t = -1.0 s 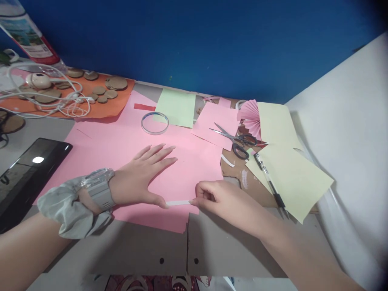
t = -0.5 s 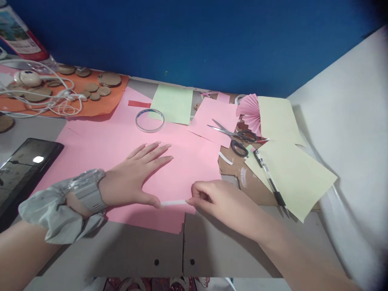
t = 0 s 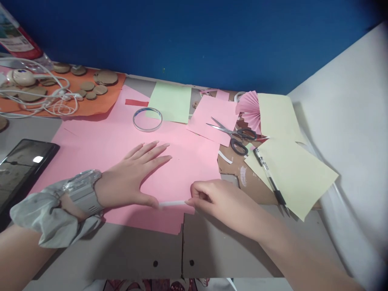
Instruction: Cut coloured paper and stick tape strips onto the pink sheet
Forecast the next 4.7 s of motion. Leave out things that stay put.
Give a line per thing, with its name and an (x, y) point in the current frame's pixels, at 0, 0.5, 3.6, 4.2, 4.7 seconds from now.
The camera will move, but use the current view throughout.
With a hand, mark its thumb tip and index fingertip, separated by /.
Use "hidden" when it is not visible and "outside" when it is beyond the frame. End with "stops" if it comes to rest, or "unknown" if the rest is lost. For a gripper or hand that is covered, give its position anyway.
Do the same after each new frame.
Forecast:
long white tape strip: (171, 203) (171, 203) (180, 202) (183, 200) (187, 200)
right hand: (192, 198)/(207, 206) (191, 199)/(204, 208) (192, 199)/(207, 207) (198, 198)/(208, 205) (208, 194)/(225, 203)

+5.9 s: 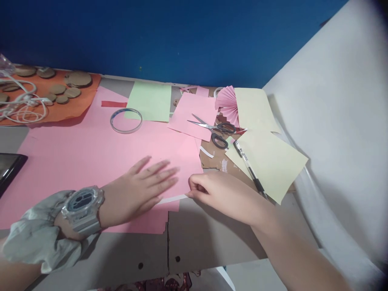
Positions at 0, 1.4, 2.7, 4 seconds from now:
long white tape strip: (170, 199) (187, 194) (185, 195) (200, 194)
right hand: (191, 190)/(205, 197) (210, 187)/(218, 197) (215, 193)/(211, 196) (218, 180)/(208, 162)

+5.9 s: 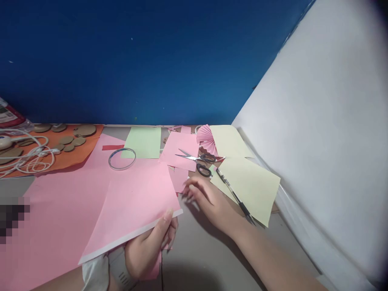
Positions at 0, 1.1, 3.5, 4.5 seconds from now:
black-handled scissors: (198, 161) (195, 165) (173, 209) (171, 209)
long white tape strip: hidden (119, 220) (123, 213) hidden
right hand: (193, 184)/(186, 190) (202, 176)/(201, 175) (172, 235)/(165, 228) (175, 228)/(173, 231)

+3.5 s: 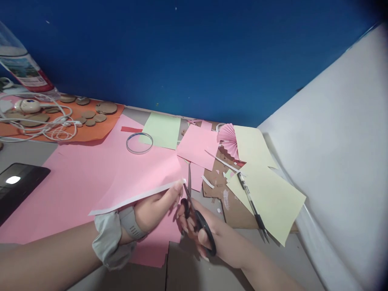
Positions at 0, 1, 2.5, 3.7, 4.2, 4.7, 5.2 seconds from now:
long white tape strip: (138, 197) hidden (136, 204) stops
right hand: (194, 235)/(179, 221) (199, 227)/(188, 227) (193, 225)/(187, 231) (193, 224)/(189, 231) (192, 223)/(189, 230) stops

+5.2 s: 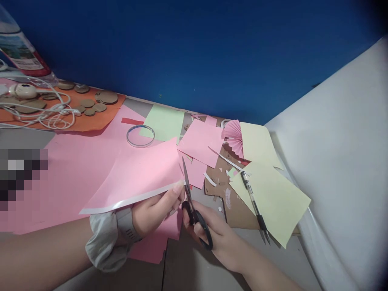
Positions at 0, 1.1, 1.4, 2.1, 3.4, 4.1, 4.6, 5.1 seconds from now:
black-handled scissors: (190, 202) (190, 203) (190, 203) (190, 202) (217, 187) (230, 187) (206, 181) (192, 192)
medium pink paper sheet: (142, 174) (142, 174) (142, 175) (143, 175) (145, 176) (161, 183) stops
long white tape strip: (133, 200) (133, 200) (133, 200) (133, 200) (136, 195) (158, 215) stops
left hand: (175, 183)/(177, 208) (175, 182)/(177, 207) (176, 183)/(176, 208) (177, 183)/(176, 209) (184, 184)/(192, 196) outside (171, 164)/(174, 170) (178, 185)/(177, 184)
right hand: (195, 221)/(190, 230) (192, 220)/(190, 230) (192, 225)/(188, 231) (195, 222)/(191, 231) (217, 203)/(199, 206) (241, 204)/(209, 214) (208, 196)/(211, 185) (199, 202)/(200, 194)

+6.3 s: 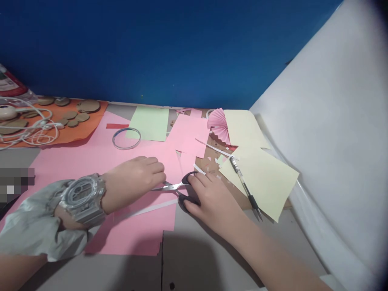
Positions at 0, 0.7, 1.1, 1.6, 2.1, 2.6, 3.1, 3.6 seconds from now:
black-handled scissors: (178, 187) (179, 187) (179, 183) (204, 159) (216, 152) stops
left hand: (156, 180)/(157, 186) (162, 176)/(161, 181) (151, 146)/(156, 148) (148, 147)/(146, 154) (150, 150)/(148, 152) (151, 148)/(152, 156) (152, 150)/(144, 162) (156, 154)/(157, 165)
right hand: (188, 197)/(187, 189) (188, 198)/(188, 188) (190, 193)/(190, 185) (211, 169)/(212, 158) (226, 155)/(230, 155) (178, 166)/(174, 169) (185, 161)/(184, 168) (183, 162)/(183, 169)

